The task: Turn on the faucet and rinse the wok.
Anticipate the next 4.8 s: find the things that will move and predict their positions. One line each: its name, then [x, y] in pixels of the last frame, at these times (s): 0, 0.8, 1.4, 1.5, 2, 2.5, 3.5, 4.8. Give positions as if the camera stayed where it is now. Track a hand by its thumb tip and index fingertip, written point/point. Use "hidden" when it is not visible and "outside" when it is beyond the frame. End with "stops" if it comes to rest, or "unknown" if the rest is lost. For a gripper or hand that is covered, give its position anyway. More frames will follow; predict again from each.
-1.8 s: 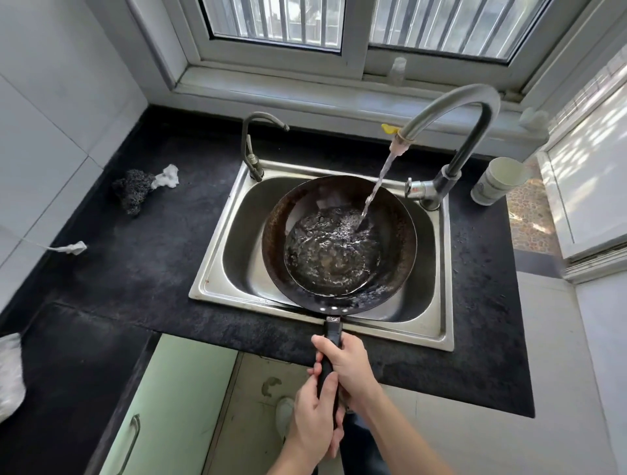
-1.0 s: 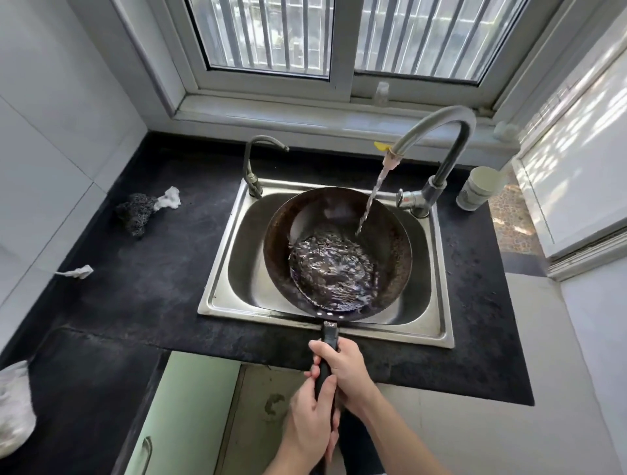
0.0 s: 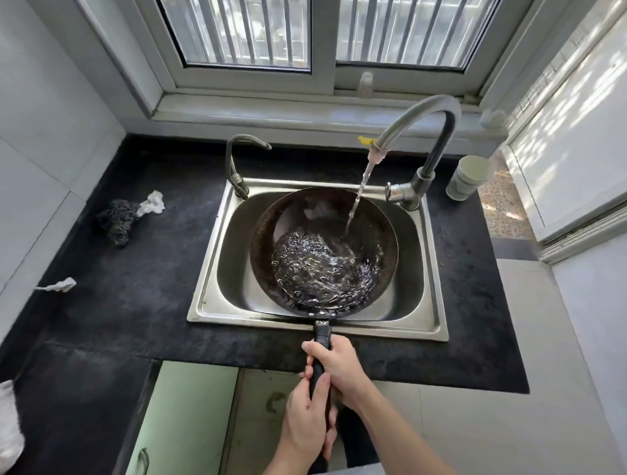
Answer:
dark wok with black handle: [324, 253] [323, 257] [319, 250] [323, 254] [332, 258] [303, 252] [331, 258] [331, 257]
left hand: [321, 376]/[325, 377] [324, 379]/[334, 402] [316, 367]/[324, 382] [318, 370]/[326, 389] [328, 365]/[339, 399] [311, 365]/[315, 371] [320, 364]/[328, 400] [347, 380]/[347, 385]
right hand: [304, 349]/[309, 354] [304, 351]/[310, 356] [297, 343]/[302, 354] [300, 345]/[305, 356] [314, 344]/[317, 348] [287, 344]/[295, 347] [304, 344]/[308, 352] [314, 347]/[322, 355]

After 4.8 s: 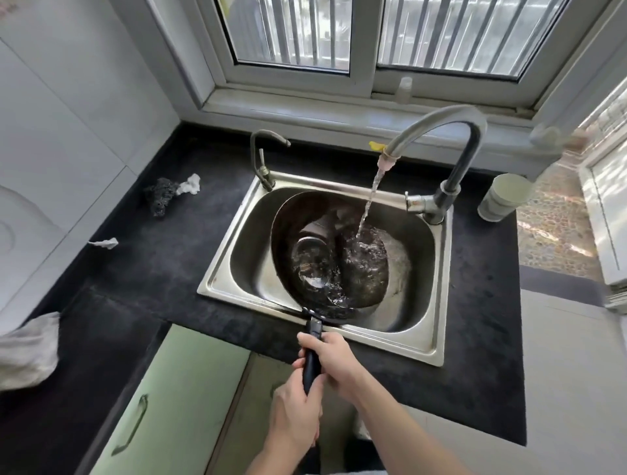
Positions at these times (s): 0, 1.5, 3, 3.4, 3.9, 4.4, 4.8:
dark wok with black handle: [329, 258] [304, 246] [306, 260] [330, 266] [337, 242] [342, 244] [343, 253]
left hand: [319, 378]/[319, 383] [304, 363]/[316, 388] [273, 370]/[267, 376] [298, 354]/[299, 373] [321, 317]/[322, 332] [325, 322]/[322, 338] [304, 350]/[302, 358]
right hand: [298, 341]/[303, 350] [282, 342]/[287, 346] [262, 324]/[264, 335] [291, 322]/[289, 327] [301, 296]/[308, 308] [309, 298]/[311, 309] [298, 317]/[298, 320]

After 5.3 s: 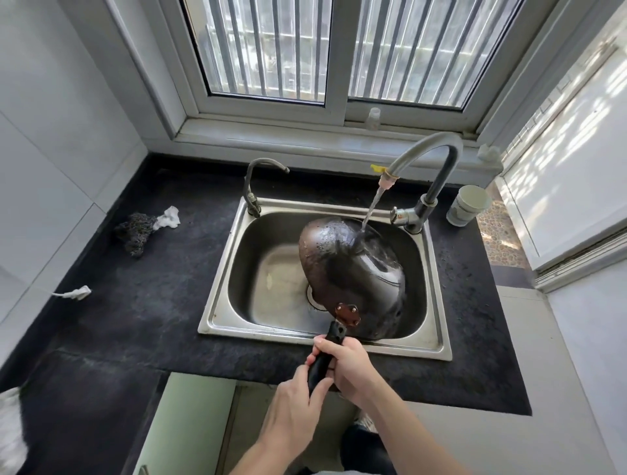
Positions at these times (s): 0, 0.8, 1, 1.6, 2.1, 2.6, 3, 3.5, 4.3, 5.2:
dark wok with black handle: [352, 276] [367, 272] [370, 273] [370, 273] [375, 272] [376, 269] [354, 277] [336, 286] [332, 261] [349, 257]
left hand: [328, 377]/[321, 376] [343, 363]/[328, 342] [346, 361]/[330, 337] [362, 369]/[355, 360] [359, 362]/[352, 343] [358, 355]/[350, 342] [335, 373]/[335, 377] [350, 400]/[350, 396] [345, 363]/[345, 371] [365, 335]/[361, 342]
right hand: [313, 344]/[315, 348] [324, 329]/[326, 342] [329, 327]/[328, 342] [341, 330]/[340, 340] [339, 327]/[342, 339] [338, 324]/[341, 333] [318, 333]/[313, 337] [313, 359]/[319, 356] [309, 329]/[313, 335] [331, 301]/[322, 307]

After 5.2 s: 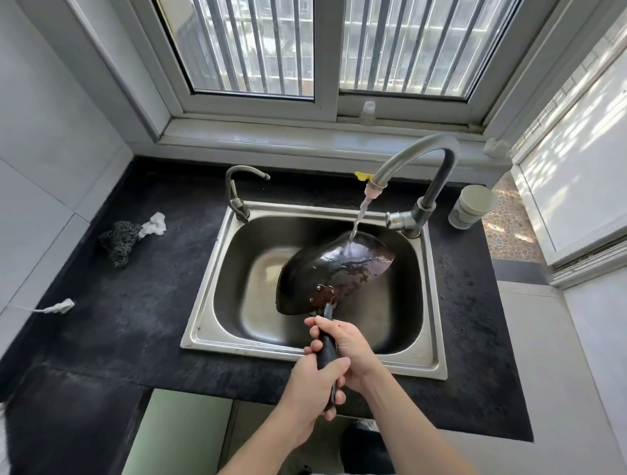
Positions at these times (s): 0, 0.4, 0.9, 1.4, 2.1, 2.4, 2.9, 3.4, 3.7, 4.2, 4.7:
dark wok with black handle: [333, 272] [331, 274] [322, 279] [326, 289] [318, 305] [311, 306] [325, 311] [327, 290] [334, 287] [337, 290] [327, 292]
left hand: [346, 361]/[343, 368] [337, 362]/[332, 370] [325, 374]/[312, 369] [315, 413]/[300, 382] [306, 459]/[287, 410] [299, 446]/[283, 411] [317, 439]/[311, 421] [304, 415]/[295, 392] [300, 400]/[293, 382] [326, 413]/[324, 423] [347, 417]/[343, 426]
right hand: [312, 321]/[304, 326] [302, 326]/[310, 336] [297, 334]/[302, 341] [292, 364]/[296, 372] [279, 404]/[283, 403] [276, 402]/[280, 403] [297, 392]/[298, 396] [291, 367]/[305, 379] [292, 370]/[292, 376] [305, 364]/[298, 370] [311, 371]/[312, 379]

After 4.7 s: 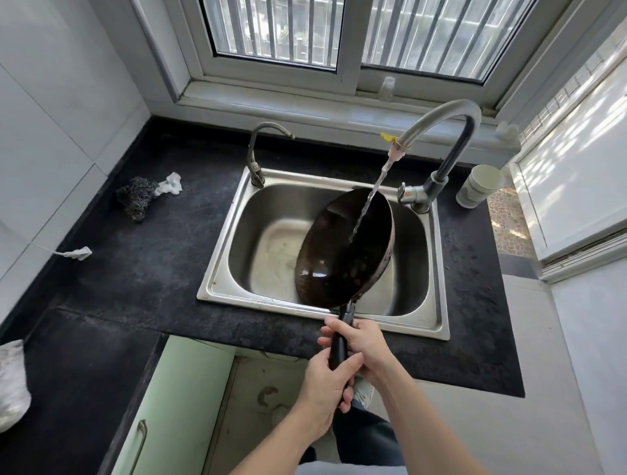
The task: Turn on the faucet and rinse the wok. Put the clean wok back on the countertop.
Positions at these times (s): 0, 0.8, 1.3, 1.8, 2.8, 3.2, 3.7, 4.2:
dark wok with black handle: [345, 249] [328, 245] [329, 243] [331, 244] [331, 246] [329, 247] [330, 248] [325, 231]
left hand: [362, 358]/[357, 367] [355, 366]/[353, 355] [338, 355]/[341, 364] [337, 357]/[336, 372] [337, 358]/[334, 368] [336, 357]/[332, 374] [330, 360]/[330, 378] [313, 356]/[311, 371]
right hand: [327, 321]/[325, 330] [316, 336]/[320, 336] [326, 321]/[332, 331] [397, 179]/[409, 202] [414, 200]/[432, 199] [346, 319]/[350, 330] [302, 332]/[312, 337] [287, 321]/[295, 327]

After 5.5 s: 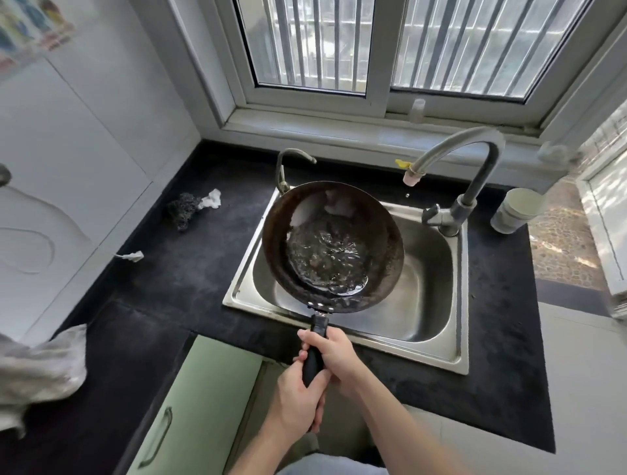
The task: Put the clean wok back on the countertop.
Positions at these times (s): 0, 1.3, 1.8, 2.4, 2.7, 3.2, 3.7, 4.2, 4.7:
dark wok with black handle: [332, 247] [343, 254] [352, 254] [362, 256] [355, 255] [320, 253] [321, 262] [310, 282] [258, 409]
left hand: [324, 373]/[321, 385] [344, 378]/[356, 406] [345, 376]/[342, 392] [352, 377]/[348, 402] [344, 391]/[338, 407] [333, 394]/[331, 411] [317, 403]/[308, 433] [331, 433]/[329, 471] outside
right hand: [297, 337]/[305, 346] [319, 351]/[324, 360] [318, 348]/[318, 350] [322, 344]/[329, 354] [313, 340]/[317, 354] [291, 348]/[298, 352] [286, 360]/[297, 363] [293, 391]/[302, 389] outside

